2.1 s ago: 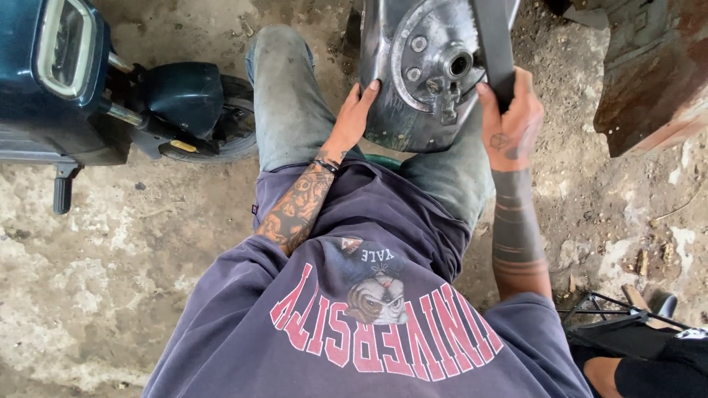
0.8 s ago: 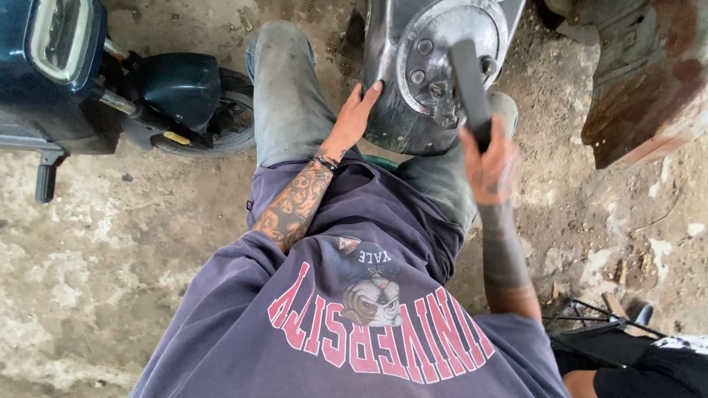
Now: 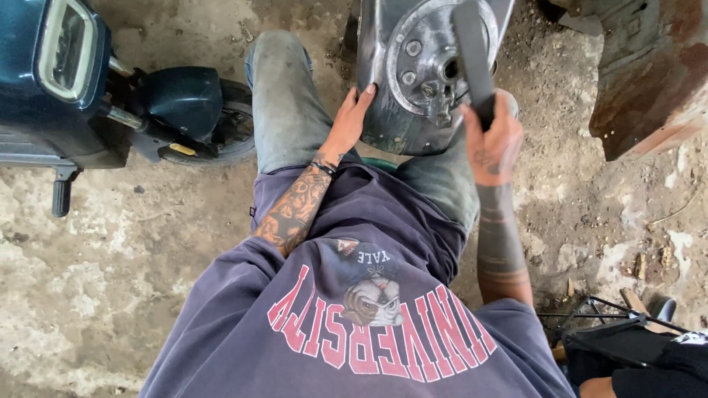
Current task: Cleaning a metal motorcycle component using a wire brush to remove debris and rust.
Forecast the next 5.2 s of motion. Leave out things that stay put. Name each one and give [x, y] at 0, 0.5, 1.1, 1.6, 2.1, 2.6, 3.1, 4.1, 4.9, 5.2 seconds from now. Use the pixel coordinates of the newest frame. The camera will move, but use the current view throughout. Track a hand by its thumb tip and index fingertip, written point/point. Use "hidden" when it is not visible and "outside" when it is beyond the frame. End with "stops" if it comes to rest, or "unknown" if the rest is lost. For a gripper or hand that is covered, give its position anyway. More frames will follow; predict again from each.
black-handled wire brush: [477, 71] [465, 155] [468, 81] [457, 142] [467, 90] [451, 150] [458, 114] [455, 133] [472, 134] [496, 132]
left hand: [372, 84]/[355, 90] [370, 86]/[360, 88] [374, 86]/[355, 90] [374, 86]/[356, 91] [377, 85]/[354, 92] [377, 86]/[353, 93] [375, 85]/[353, 92] [376, 86]/[353, 93] [373, 87]/[352, 91] [388, 107]/[374, 62]
right hand: [453, 107]/[486, 92] [451, 178]/[470, 168] [453, 116]/[471, 116] [450, 168]/[472, 151] [445, 129]/[464, 128] [442, 178]/[465, 167] [441, 148]/[464, 139] [441, 166]/[470, 140] [452, 165]/[488, 141] [468, 164]/[505, 147]

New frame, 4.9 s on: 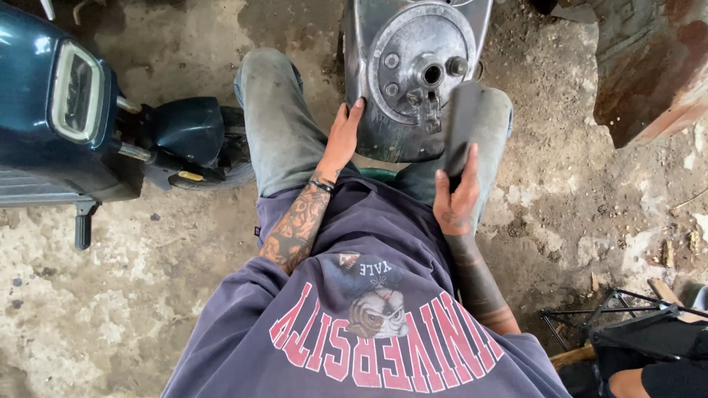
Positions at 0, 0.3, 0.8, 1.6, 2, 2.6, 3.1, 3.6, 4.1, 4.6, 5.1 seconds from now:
black-handled wire brush: [460, 135] [486, 131] [484, 134] [503, 136] [500, 128] [493, 129] [489, 128] [492, 128] [464, 116] [456, 136] [456, 133]
round metal brake backing plate: [424, 64] [424, 64] [429, 61] outside outside [434, 20] [442, 21] [435, 25] [423, 41] [427, 48] [427, 48]
left hand: [361, 100]/[343, 104] [378, 117]/[359, 76] [410, 111]/[455, 91] outside outside [392, 5]/[399, 18] outside/[428, 10] outside [365, 104]/[354, 76] [375, 126]/[363, 88] [369, 120]/[369, 88]
right hand: [444, 167]/[477, 141] [461, 165]/[497, 144] [460, 169]/[494, 145] [477, 163]/[504, 144] [476, 154]/[501, 136] [465, 159]/[493, 138] [464, 156]/[489, 138] [465, 157]/[498, 139] [447, 158]/[469, 127] [463, 178]/[466, 140] [464, 176]/[469, 139]

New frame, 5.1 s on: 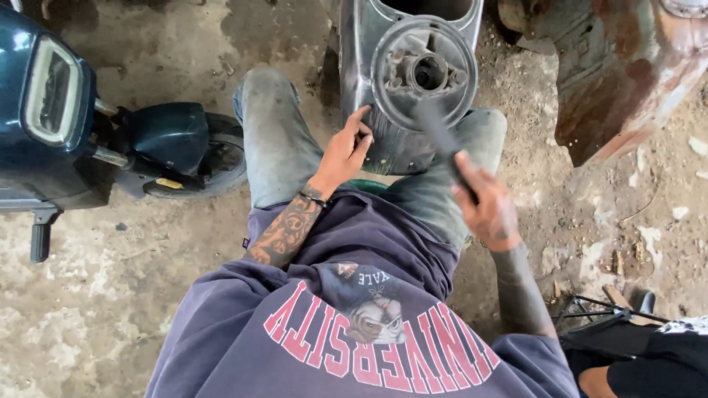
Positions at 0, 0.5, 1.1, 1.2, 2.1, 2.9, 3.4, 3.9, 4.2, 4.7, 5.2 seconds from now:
black-handled wire brush: [448, 151] [467, 142] [444, 155] [439, 162] [443, 144] [432, 156] [451, 151] [466, 143] [468, 144] [443, 165] [468, 149]
left hand: [366, 136]/[367, 106] [364, 135]/[368, 108] [366, 136]/[374, 116] [367, 136]/[374, 118] [381, 70]/[376, 48] [387, 108]/[368, 76] [391, 111]/[369, 78] [394, 113]/[369, 80] stops
right hand: [455, 191]/[460, 157] [468, 178]/[472, 145] [451, 192]/[454, 161] [449, 198]/[452, 165] [451, 180]/[460, 146] [437, 191]/[448, 163] [451, 180]/[466, 150] [467, 177]/[481, 150] [471, 180]/[485, 151] [447, 203]/[456, 171] [470, 186]/[485, 157]

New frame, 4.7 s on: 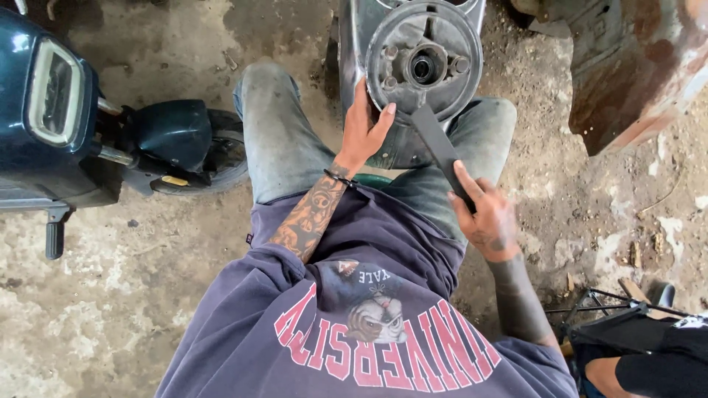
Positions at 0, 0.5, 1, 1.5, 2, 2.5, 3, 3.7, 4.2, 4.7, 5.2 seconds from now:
black-handled wire brush: [445, 157] [471, 140] [435, 160] [468, 141] [463, 145] [441, 167] [482, 144] [492, 114] [437, 58] [488, 102] [481, 116]
left hand: [392, 105]/[366, 75] [394, 106]/[369, 75] [391, 105]/[368, 76] [378, 89]/[366, 61] [401, 101]/[385, 83] [386, 100]/[387, 77] [377, 88]/[362, 56] [385, 99]/[368, 72] [395, 29]/outside [383, 34]/[386, 6] [389, 29]/[394, 2]
right hand: [450, 197]/[459, 163] [474, 178]/[489, 148] [448, 199]/[452, 164] [472, 180]/[487, 149] [467, 186]/[475, 153] [448, 202]/[453, 172] [479, 180]/[497, 149] [478, 166]/[502, 131] [430, 102]/[449, 60] [478, 146]/[504, 108] [480, 163]/[496, 122]

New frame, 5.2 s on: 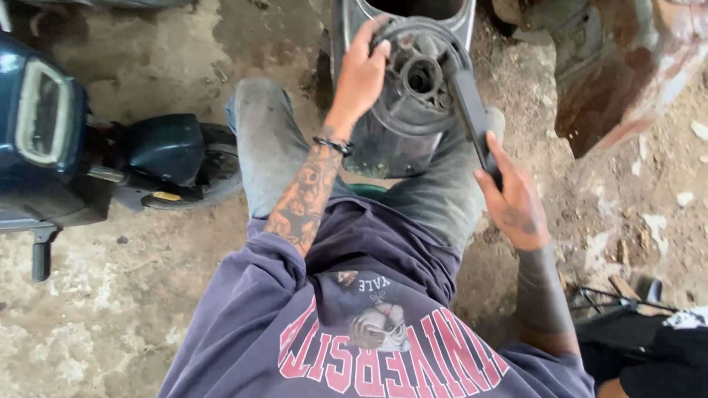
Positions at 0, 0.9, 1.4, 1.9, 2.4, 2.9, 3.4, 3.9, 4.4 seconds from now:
black-handled wire brush: [477, 127] [588, 68] [543, 49] [506, 86] [525, 65] [561, 55] [454, 142] [440, 137] [518, 135]
round metal brake backing plate: [418, 75] [417, 70] [411, 56] [419, 76] [428, 47] [467, 22] [421, 74] [414, 75] [418, 66]
left hand: [384, 43]/[388, 17] [377, 46]/[380, 17] [374, 38]/[376, 11] [376, 33]/[381, 15] [398, 14]/outside [391, 36]/outside [390, 53]/[386, 55] [374, 67]/[392, 56] [368, 66]/[390, 51]
right hand: [477, 173]/[491, 133] [557, 54]/[544, 75] [516, 39]/[514, 63] [467, 114]/[476, 106] [480, 87]/[481, 80] [496, 62]/[521, 45] [457, 101]/[467, 91] [451, 111]/[443, 103] [482, 154]/[504, 135]

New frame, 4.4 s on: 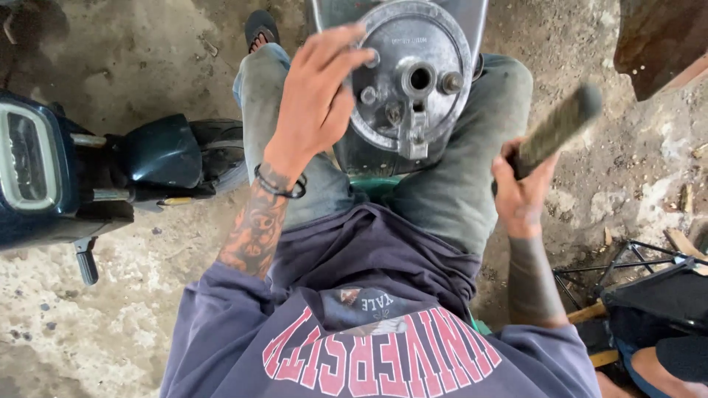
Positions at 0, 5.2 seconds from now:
black-handled wire brush: [548, 135] [548, 101]
right hand: [501, 158]/[529, 135] [503, 96]/[507, 101]

